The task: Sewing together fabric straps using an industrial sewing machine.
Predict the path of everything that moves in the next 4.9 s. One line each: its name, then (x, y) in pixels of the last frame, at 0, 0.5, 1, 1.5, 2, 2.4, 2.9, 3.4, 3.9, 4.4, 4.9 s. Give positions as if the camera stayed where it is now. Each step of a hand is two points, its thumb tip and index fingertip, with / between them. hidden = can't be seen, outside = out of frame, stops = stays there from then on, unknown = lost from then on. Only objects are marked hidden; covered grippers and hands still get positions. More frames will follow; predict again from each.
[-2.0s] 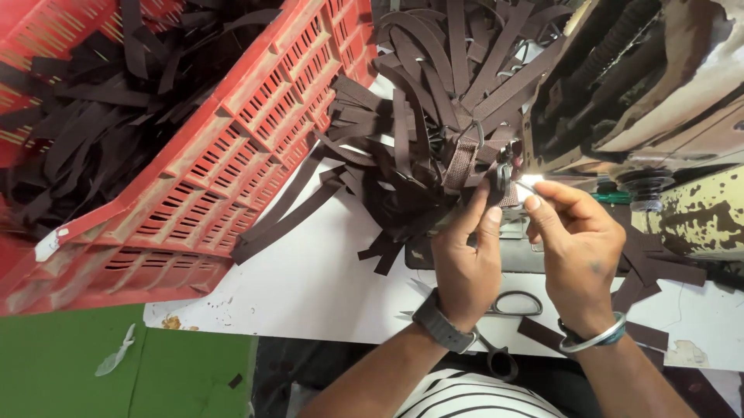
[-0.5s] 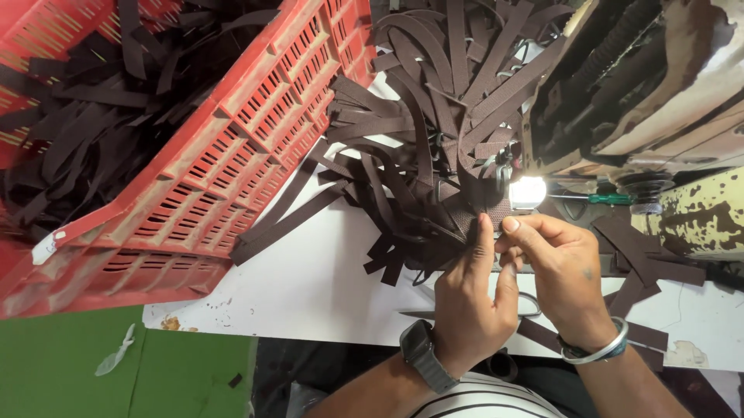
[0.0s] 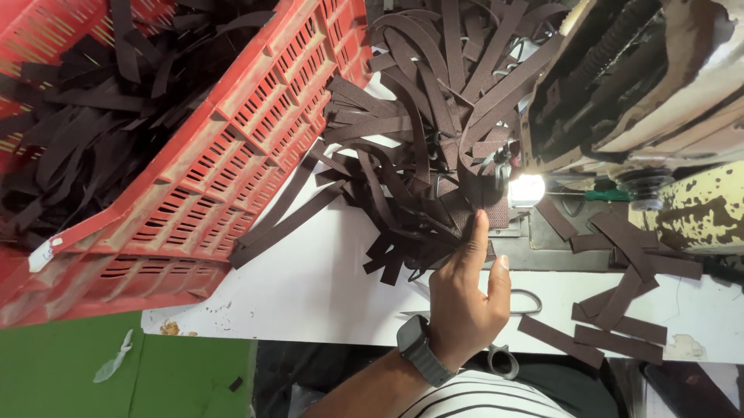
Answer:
bunch of sewn brown straps with metal rings: (421, 203) (427, 203) (417, 205) (428, 193) (401, 145) (414, 169) stops
short brown webbing strip: hidden hidden hidden hidden (631, 235) (552, 263) (508, 270) (503, 265) (517, 276) (517, 276) (507, 251)
triangular metal ring: hidden hidden hidden hidden hidden hidden hidden (566, 237) (507, 281) (510, 277) (515, 272)
left hand: (499, 264)/(480, 211) (505, 261)/(489, 210) (497, 257)/(484, 207) (501, 253)/(491, 205) (437, 207)/(435, 190) (533, 307)/(528, 265) (496, 277)/(506, 264) (488, 276)/(501, 249) (497, 273)/(499, 255) (507, 286)/(500, 259) (500, 250)/(500, 216)

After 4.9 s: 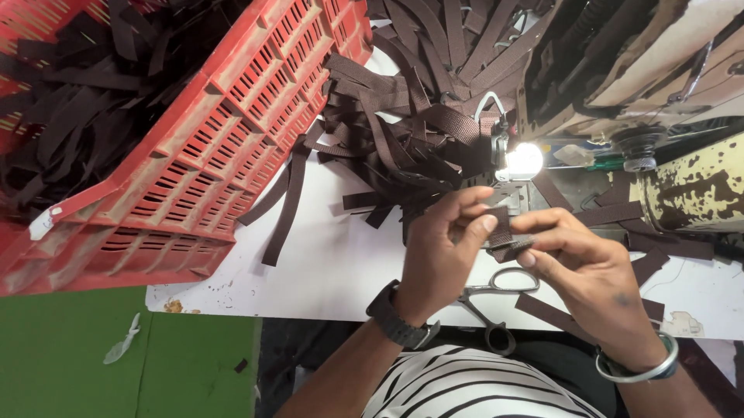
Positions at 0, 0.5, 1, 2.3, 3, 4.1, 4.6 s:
short brown webbing strip: (500, 228) (509, 232) (502, 223) (485, 175) (492, 188) stops
long brown webbing strap: (289, 207) (289, 207) (289, 207) (289, 207) (286, 189) (569, 221) (549, 242)
triangular metal ring: (507, 248) hidden hidden hidden hidden hidden (496, 214)
left hand: (492, 226)/(492, 192) (494, 224)/(496, 190) (498, 219)/(501, 206) (476, 169)/(478, 146) (313, 202)/(282, 180) (501, 199)/(499, 196) (494, 194)/(496, 207)
right hand: (523, 262)/(522, 262) (520, 245)/(520, 250) (509, 242)/(493, 237) (496, 191)/(490, 199) (544, 211)/(534, 206) (564, 198)/(556, 189) (520, 181)/(519, 182)

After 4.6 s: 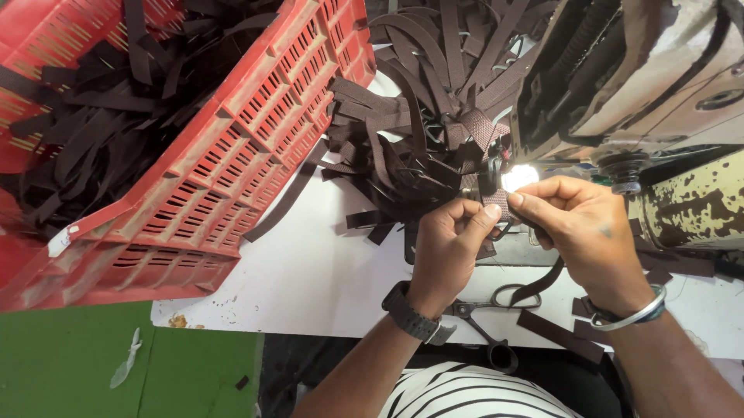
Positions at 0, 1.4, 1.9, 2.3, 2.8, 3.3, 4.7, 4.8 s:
bunch of sewn brown straps with metal rings: (409, 163) (409, 163) (409, 163) (409, 163) (409, 163) (398, 158) (412, 190) (412, 191)
long brown webbing strap: (549, 261) (518, 212) (516, 216) (521, 199) (521, 184) (524, 178) (412, 200) (415, 194)
triangular metal ring: (498, 231) (498, 231) (485, 233) (488, 207) (494, 194) (498, 190) (496, 226) (494, 224)
left hand: (494, 214)/(496, 226) (493, 208)/(493, 194) (477, 206)/(479, 198) (474, 183)/(480, 167) (479, 167)/(480, 157) (473, 174)/(497, 144) (496, 255)/(483, 206) (495, 249)/(484, 201)
right hand: (519, 201)/(518, 202) (532, 239)/(536, 256) (491, 239)/(474, 251) (491, 215)/(475, 228) (492, 198)/(478, 211) (500, 199)/(490, 212) (503, 225)/(493, 228) (500, 221)/(488, 226)

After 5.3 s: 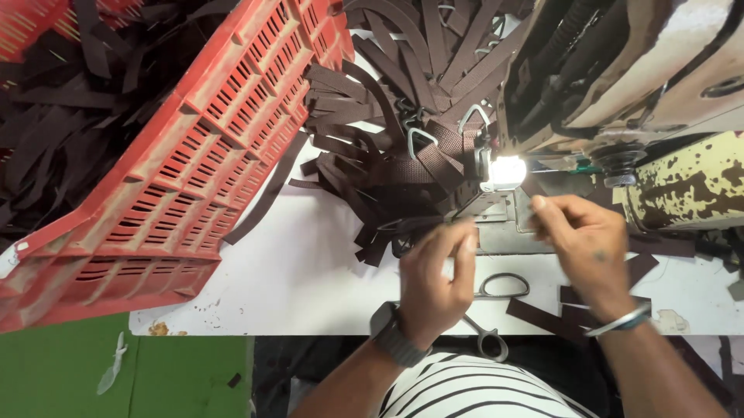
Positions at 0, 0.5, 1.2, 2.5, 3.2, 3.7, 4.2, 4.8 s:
bunch of sewn brown straps with metal rings: (395, 168) (389, 147) (389, 159) stops
short brown webbing strip: (568, 221) (561, 223) (489, 266) (490, 258) (510, 263) (486, 239) (493, 237) (486, 227)
triangular metal ring: hidden hidden hidden (514, 254) (500, 247) (489, 241) hidden hidden
left hand: (471, 243)/(476, 228) (429, 212)/(420, 207) (487, 267)/(499, 257) (474, 267)/(495, 246) (492, 265)/(492, 229) (462, 236)/(458, 210) (477, 228)/(480, 194) (478, 221)/(482, 205)
right hand: (537, 204)/(531, 212) (566, 228)/(564, 222) (589, 220)/(576, 196) (530, 253)/(517, 241) (521, 283)/(493, 254) (528, 264)/(517, 252) (509, 243)/(502, 238) (502, 235)/(486, 227)

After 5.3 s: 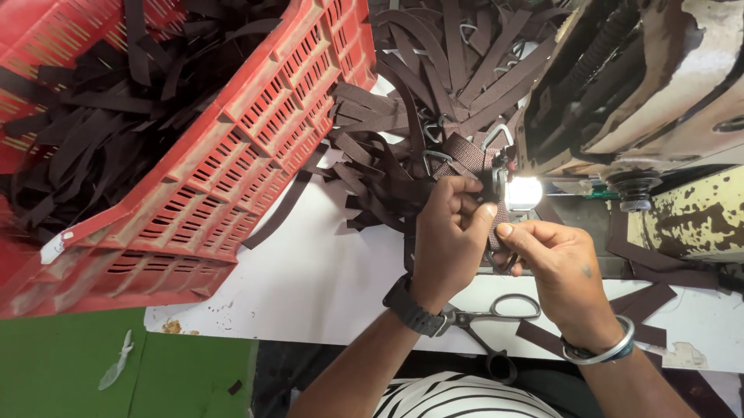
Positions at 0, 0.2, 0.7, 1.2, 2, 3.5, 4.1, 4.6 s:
long brown webbing strap: (287, 201) (287, 201) (287, 201) (283, 210) (491, 293) (541, 236) (538, 232) (519, 222)
left hand: (487, 212)/(481, 189) (484, 200)/(482, 180) (487, 197)/(485, 181) (317, 209)/(301, 188) (450, 323)/(448, 327) (493, 224)/(493, 236) (492, 219)/(488, 232) (491, 219)/(494, 212)
right hand: (506, 232)/(498, 244) (499, 214)/(494, 231) (498, 215)/(493, 234) (538, 232)/(512, 238) (487, 282)/(469, 263) (532, 221)/(520, 207) (521, 217)/(512, 205) (528, 251)/(530, 278)

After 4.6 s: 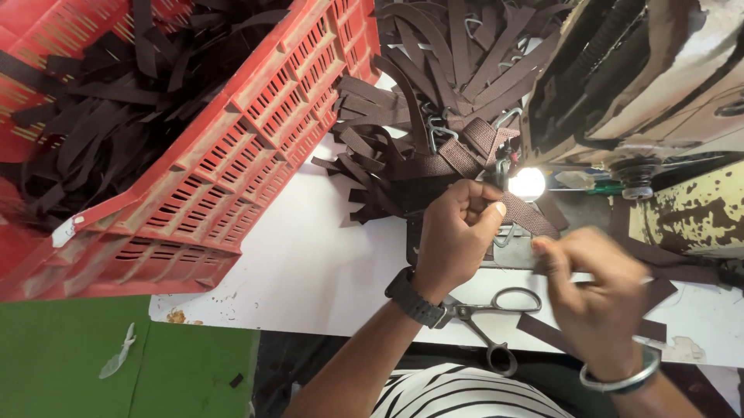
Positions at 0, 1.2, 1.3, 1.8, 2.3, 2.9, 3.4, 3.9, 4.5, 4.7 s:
bunch of sewn brown straps with metal rings: (410, 163) (410, 163) (410, 163) (410, 163) (406, 153) (413, 161) (414, 161) (414, 162) (417, 190) (421, 198)
long brown webbing strap: (528, 215) (539, 191) (539, 190) (539, 191) (540, 188) hidden hidden hidden (434, 198) (430, 196)
triangular metal ring: (503, 236) (504, 196) (504, 196) (503, 195) (503, 193) (522, 179) (517, 181) (517, 182) (504, 226) (499, 225)
left hand: (497, 212)/(500, 205) (492, 172)/(494, 159) (492, 171)/(494, 159) (489, 171)/(494, 156) (486, 171)/(514, 149) (487, 199)/(491, 171) (489, 193)/(497, 165) (487, 195)/(492, 169) (497, 257)/(492, 208) (495, 248)/(488, 207)
right hand: (535, 244)/(537, 271) (500, 200)/(487, 213) (500, 199)/(487, 212) (500, 198)/(486, 212) (501, 198)/(486, 209) (527, 193)/(528, 179) (528, 186)/(534, 184) (530, 187)/(539, 189) (516, 220)/(502, 228) (506, 220)/(494, 223)

